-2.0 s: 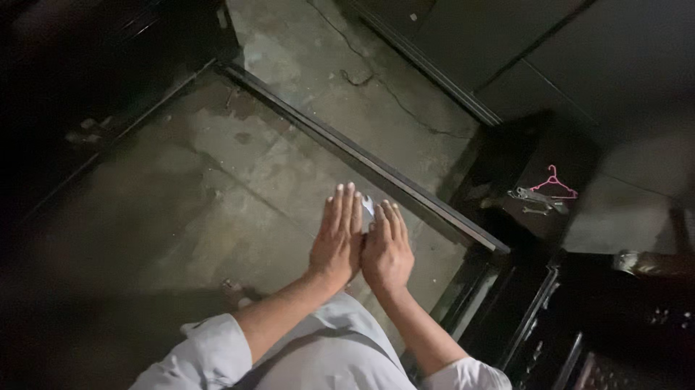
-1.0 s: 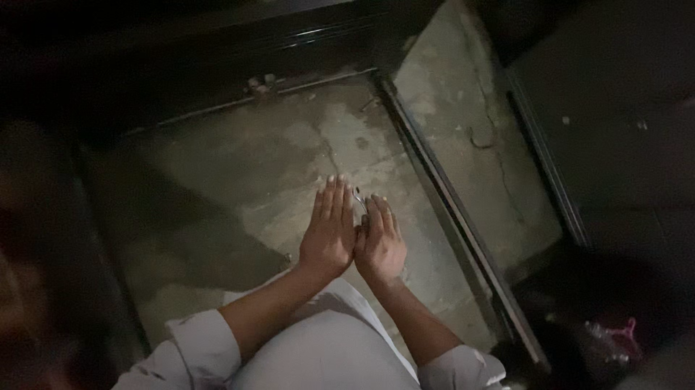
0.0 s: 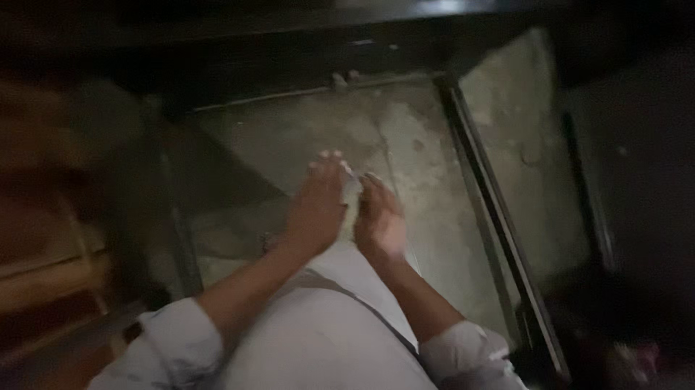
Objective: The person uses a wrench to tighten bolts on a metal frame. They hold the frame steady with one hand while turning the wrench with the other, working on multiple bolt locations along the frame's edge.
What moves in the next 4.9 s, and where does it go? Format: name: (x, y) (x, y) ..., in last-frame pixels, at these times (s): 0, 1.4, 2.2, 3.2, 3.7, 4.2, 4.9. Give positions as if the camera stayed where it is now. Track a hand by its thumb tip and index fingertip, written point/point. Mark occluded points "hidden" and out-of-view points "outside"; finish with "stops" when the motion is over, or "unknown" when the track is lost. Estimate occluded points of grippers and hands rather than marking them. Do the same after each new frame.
silver open-end wrench: (353, 179) (346, 131) (350, 107) (332, 125) (338, 138) (342, 151) (349, 195)
left hand: (343, 206)/(338, 162) (330, 160)/(324, 110) (313, 124)/(322, 76) (296, 124)/(305, 73) (285, 118)/(296, 70) (300, 137)/(318, 96) (297, 155)/(315, 120)
right hand: (364, 198)/(364, 179) (355, 150)/(353, 128) (357, 123)/(359, 104) (338, 143)/(341, 124) (346, 161)/(345, 137) (345, 174)/(349, 152) (356, 217)/(355, 197)

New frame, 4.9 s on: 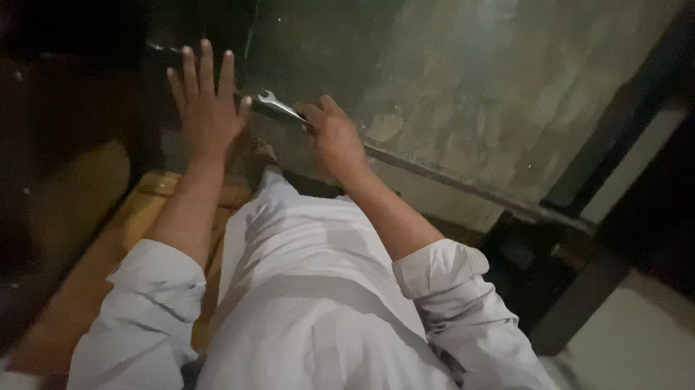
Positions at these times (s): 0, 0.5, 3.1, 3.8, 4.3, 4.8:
silver open-end wrench: (287, 109) (296, 65) (280, 47) (256, 26) (254, 24) outside
left hand: (246, 91)/(224, 48) (241, 50)/(218, 14) outside (235, 38)/(226, 21) (225, 48)/(208, 27) (227, 47)/(210, 22)
right hand: (310, 124)/(298, 105) (314, 70)/(303, 61) (303, 74)/(297, 60) (271, 24)/(267, 19) (254, 8)/(256, 10) outside

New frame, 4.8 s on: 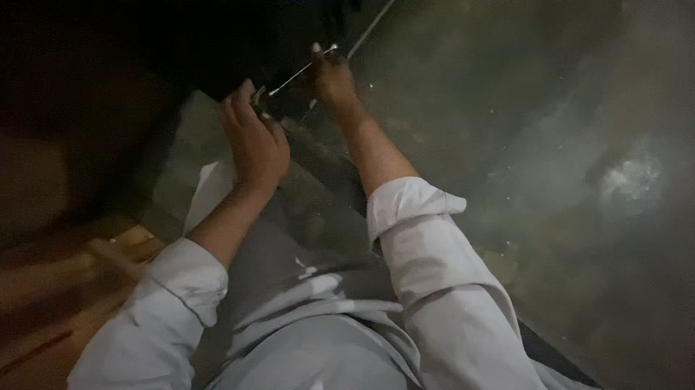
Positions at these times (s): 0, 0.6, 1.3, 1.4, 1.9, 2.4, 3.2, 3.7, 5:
silver open-end wrench: (301, 71) (296, 80) (287, 89) (288, 89) (262, 65) (310, 78) (299, 39) (310, 76) hidden
left hand: (263, 118)/(244, 83) (266, 118)/(254, 75) (271, 126)/(261, 81) (270, 125)/(259, 79) (293, 113)/(275, 98) (282, 126)/(262, 86) (280, 126)/(261, 86) (278, 122)/(258, 83) (282, 128)/(264, 88)
right hand: (303, 53)/(306, 63) (313, 60)/(301, 66) (297, 86)/(305, 88) (296, 73)/(304, 76) (268, 75)/(271, 61) (320, 71)/(323, 76) (310, 32)/(315, 25) (322, 60)/(322, 72) (303, 114)/(304, 110)

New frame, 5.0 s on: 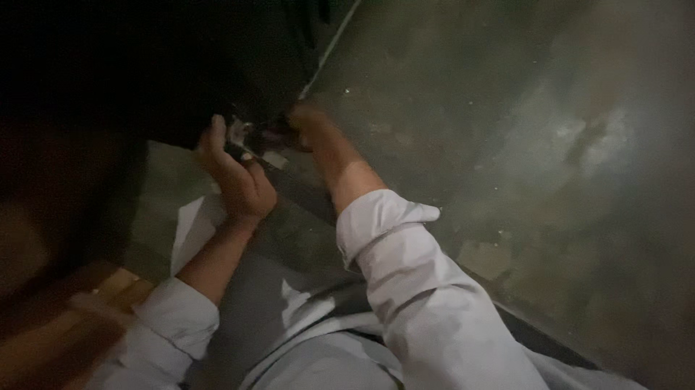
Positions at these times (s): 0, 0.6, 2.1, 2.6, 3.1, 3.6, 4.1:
silver open-end wrench: hidden (270, 115) (274, 82) (267, 88) (266, 70) (242, 163) (288, 102)
left hand: (249, 156)/(222, 122) (248, 156)/(222, 123) (257, 159)/(230, 126) (256, 164)/(228, 126) (260, 161)/(230, 124) (272, 155)/(228, 128) (256, 161)/(226, 130)
right hand: (279, 135)/(279, 130) (281, 104)/(289, 98) (263, 84)/(277, 67) (262, 74)/(277, 57) (254, 81)/(268, 49) (249, 154)/(236, 141) (286, 106)/(294, 103)

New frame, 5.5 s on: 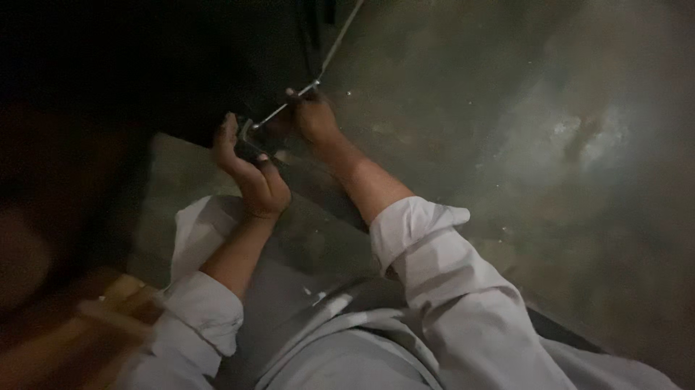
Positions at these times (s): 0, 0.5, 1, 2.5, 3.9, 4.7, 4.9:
silver open-end wrench: (286, 105) (280, 95) (304, 77) (266, 85) (306, 101) (267, 103) (262, 101)
right hand: (288, 90)/(285, 99) (280, 83)/(289, 79) (301, 78)/(311, 66) (263, 111)/(272, 93) (301, 82)/(298, 77) (264, 123)/(270, 126) (262, 121)/(268, 114)

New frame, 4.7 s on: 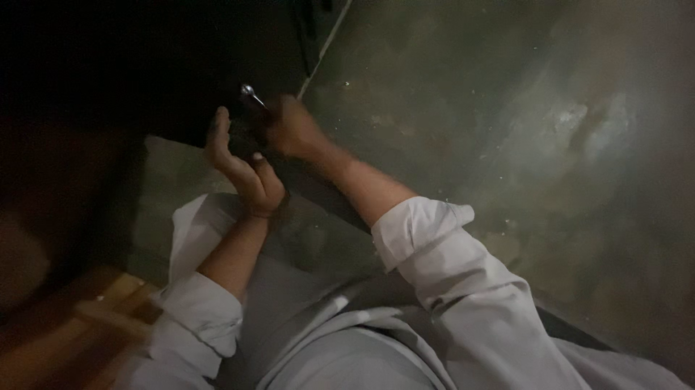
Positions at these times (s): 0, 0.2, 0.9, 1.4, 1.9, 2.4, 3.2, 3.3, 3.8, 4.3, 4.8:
silver open-end wrench: (257, 100) (251, 98) (251, 105) (252, 98) (258, 98) (261, 103) (261, 97) (258, 94) (270, 95) (239, 100) (270, 91)
right hand: (255, 121)/(263, 124) (253, 119)/(259, 111) (260, 127)/(270, 124) (259, 124)/(267, 121) (258, 122)/(267, 116) (254, 117)/(258, 119) (255, 121)/(263, 120) (256, 123)/(264, 121) (244, 122)/(247, 119) stops

